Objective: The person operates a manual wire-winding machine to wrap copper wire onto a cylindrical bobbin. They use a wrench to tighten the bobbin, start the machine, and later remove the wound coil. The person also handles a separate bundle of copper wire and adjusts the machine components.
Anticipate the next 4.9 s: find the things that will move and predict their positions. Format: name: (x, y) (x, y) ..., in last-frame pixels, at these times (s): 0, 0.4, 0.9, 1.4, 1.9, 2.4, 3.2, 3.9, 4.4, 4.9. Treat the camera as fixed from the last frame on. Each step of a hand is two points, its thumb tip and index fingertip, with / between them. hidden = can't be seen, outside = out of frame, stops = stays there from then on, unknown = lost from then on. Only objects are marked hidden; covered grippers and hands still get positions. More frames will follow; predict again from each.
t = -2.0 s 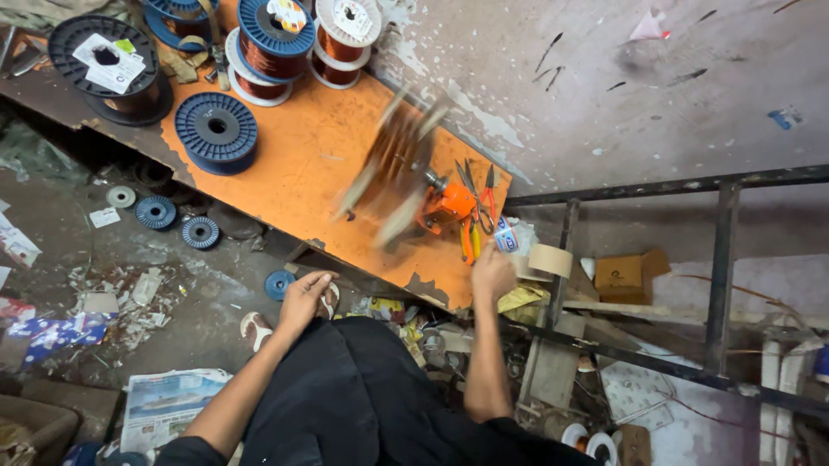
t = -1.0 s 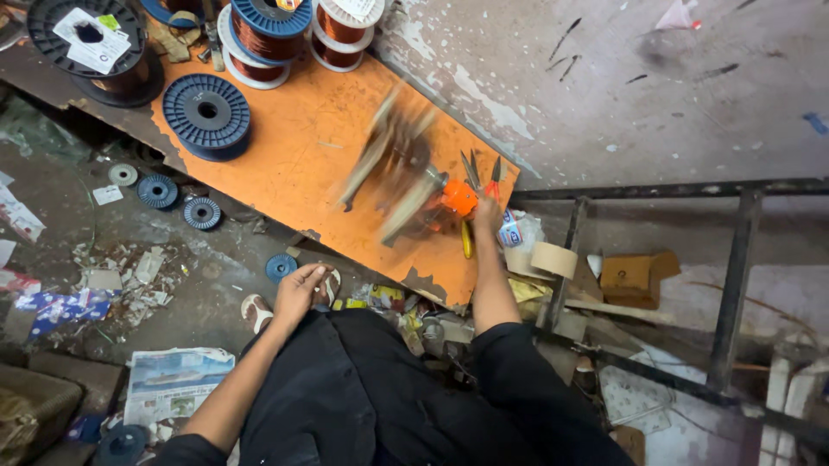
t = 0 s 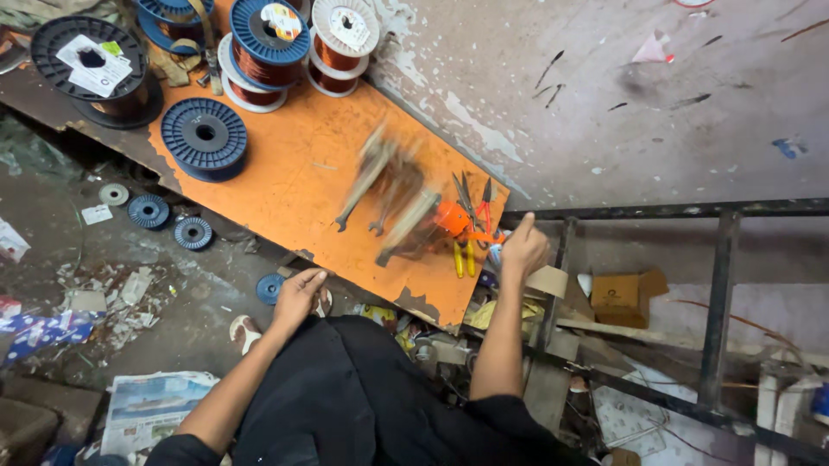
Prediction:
coil winding frame with copper wire: (395, 192) (391, 170) (404, 154) (408, 147) (396, 155) (401, 149) (395, 169) (381, 174) (385, 198) (369, 220)
orange crank handle: (487, 237) (481, 216) (463, 231) (470, 242) (487, 214) (476, 202) (464, 223) (455, 228) (441, 255) hidden
left hand: (323, 274)/(332, 275) (322, 278)/(330, 279) (323, 282)/(333, 282) (322, 280)/(333, 282) (323, 279)/(332, 281) (322, 281)/(333, 282) (330, 275)/(339, 278) (330, 294)/(337, 295) (315, 185)/(326, 169) (310, 205)/(308, 208)
right hand: (530, 213)/(520, 233) (506, 191)/(502, 205) (461, 228)/(462, 239) (486, 243)/(484, 262) (522, 190)/(517, 209) (495, 176)/(495, 192) (459, 225)/(461, 230) (454, 229)/(456, 236) (434, 266)/(452, 251) (603, 423)/(594, 440)

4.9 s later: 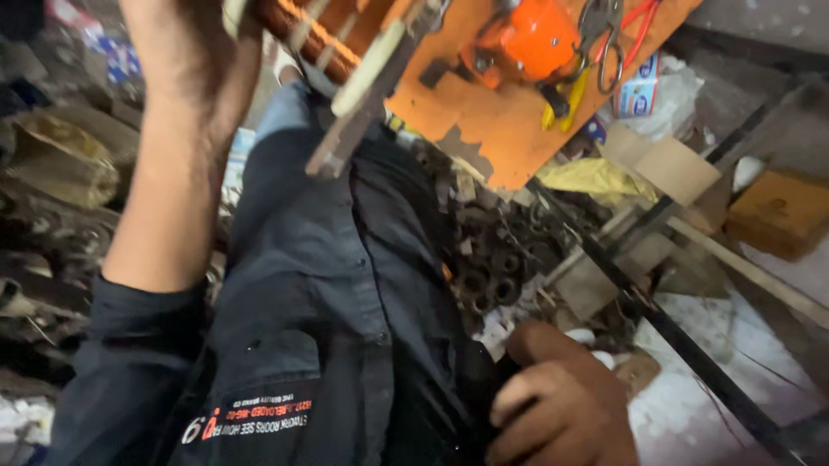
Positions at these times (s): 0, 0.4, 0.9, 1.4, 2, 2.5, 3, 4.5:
coil winding frame with copper wire: (343, 26) (326, 16) (365, 60) (415, 4) outside outside outside outside
large metal scissors: (609, 39) (609, 39) (609, 39) (609, 39) (609, 39) (609, 39) outside (568, 21)
left hand: outside outside (268, 26)/(311, 9) (294, 27)/outside (286, 48)/(300, 20) outside outside outside
right hand: outside (476, 382)/(469, 385) (295, 317)/(290, 322) (513, 249)/(515, 241) (466, 39)/(482, 10) (555, 93)/(572, 75) (560, 72)/(597, 39) (558, 68)/(573, 36)

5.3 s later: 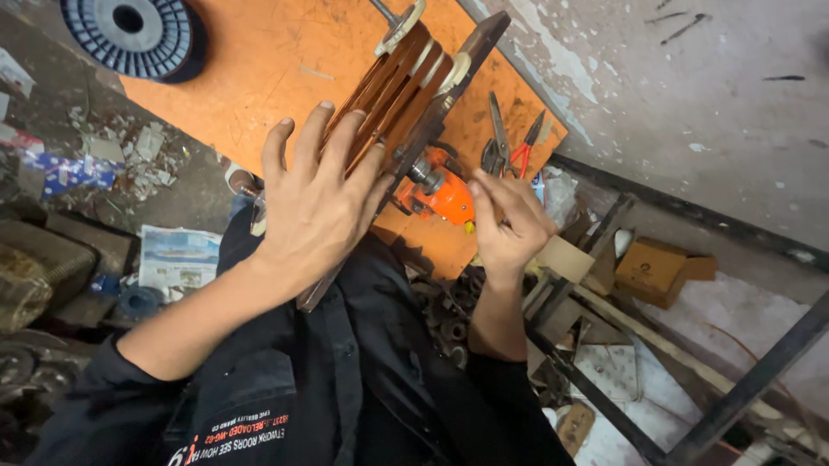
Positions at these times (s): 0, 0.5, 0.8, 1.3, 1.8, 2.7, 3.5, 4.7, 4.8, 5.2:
coil winding frame with copper wire: (378, 129) (370, 132) (366, 131) (350, 134) (343, 156) (392, 133) (397, 121) (408, 111) (403, 110) (373, 138)
left hand: (386, 179)/(378, 146) (364, 194)/(355, 178) (361, 197)/(359, 175) (356, 185)/(356, 169) (354, 175)/(346, 161) (379, 187)/(388, 158) (377, 167)/(377, 149) (374, 174)/(405, 143) (377, 171)/(402, 144) (385, 170)/(384, 150)
right hand: (477, 183)/(487, 172) (420, 157)/(409, 142) (393, 174)/(376, 158) (388, 169)/(363, 151) (390, 182)/(368, 172) (395, 159)/(396, 145) (399, 157)/(401, 146) (385, 138)/(394, 123) (383, 134)/(392, 118) (383, 139)/(387, 125)

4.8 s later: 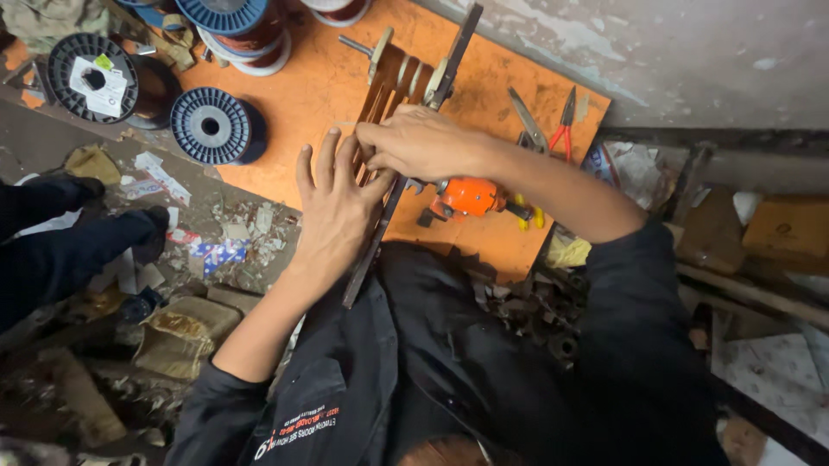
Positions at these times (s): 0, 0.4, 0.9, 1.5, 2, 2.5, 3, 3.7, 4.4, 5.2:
coil winding frame with copper wire: (382, 140) (349, 175) (354, 190) (372, 161) (385, 162) (379, 161) (376, 161) (369, 163) (376, 171) (376, 174)
large metal scissors: (530, 124) (530, 124) (530, 124) (530, 124) (530, 124) (530, 124) (530, 124) (535, 129) (463, 198) (521, 144)
left hand: (374, 198)/(387, 169) (374, 195)/(370, 177) (384, 181)/(390, 171) (385, 203)/(396, 186) (393, 202)/(401, 188) (390, 179)/(401, 161) (390, 163)/(394, 145) (396, 186)/(396, 168) (399, 171)/(400, 156) (312, 224)/(320, 216)
right hand: (371, 165)/(377, 149) (367, 168)/(369, 156) (376, 209)/(378, 200) (398, 197)/(401, 189) (417, 182)/(420, 157) (416, 169)/(417, 153) (428, 172)/(430, 163) (549, 167)/(556, 140) (501, 246)/(499, 176) (544, 175)/(554, 143)

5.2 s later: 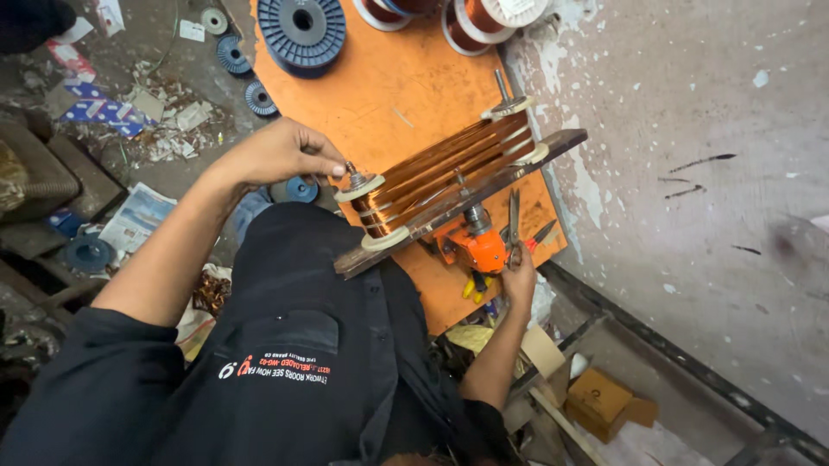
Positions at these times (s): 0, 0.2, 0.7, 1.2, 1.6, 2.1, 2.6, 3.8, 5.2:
left hand: (340, 171)/(345, 168) (334, 164)/(342, 158) (253, 32)/(264, 39) (343, 212)/(346, 205) (335, 234)/(359, 226) (329, 212)/(354, 224) (327, 215)/(357, 223) (329, 251)/(359, 222) unknown
right hand: (499, 258)/(519, 240) (501, 259)/(515, 243) (540, 261)/(553, 248) (430, 235)/(440, 218) (356, 236)/(349, 222) (365, 230)/(371, 224) (366, 233)/(373, 223) (357, 231)/(357, 208) (359, 175)/(366, 148)

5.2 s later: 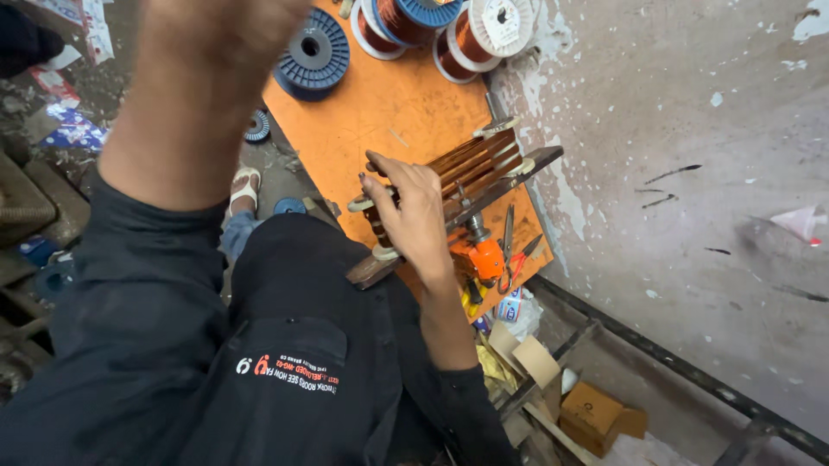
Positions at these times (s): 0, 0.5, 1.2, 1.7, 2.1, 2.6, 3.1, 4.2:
coil winding frame with copper wire: (447, 185) (438, 183) (459, 167) stops
thin copper wire piece: hidden hidden (358, 234) (347, 248) (357, 230) (336, 220) (324, 229) (368, 206)
right hand: (368, 184)/(375, 159) (371, 164)/(373, 143) (376, 243)/(375, 241) (360, 290)/(358, 274) (366, 226)/(371, 220) (344, 234)/(340, 226) (320, 239)/(310, 241) (374, 212)/(374, 205)

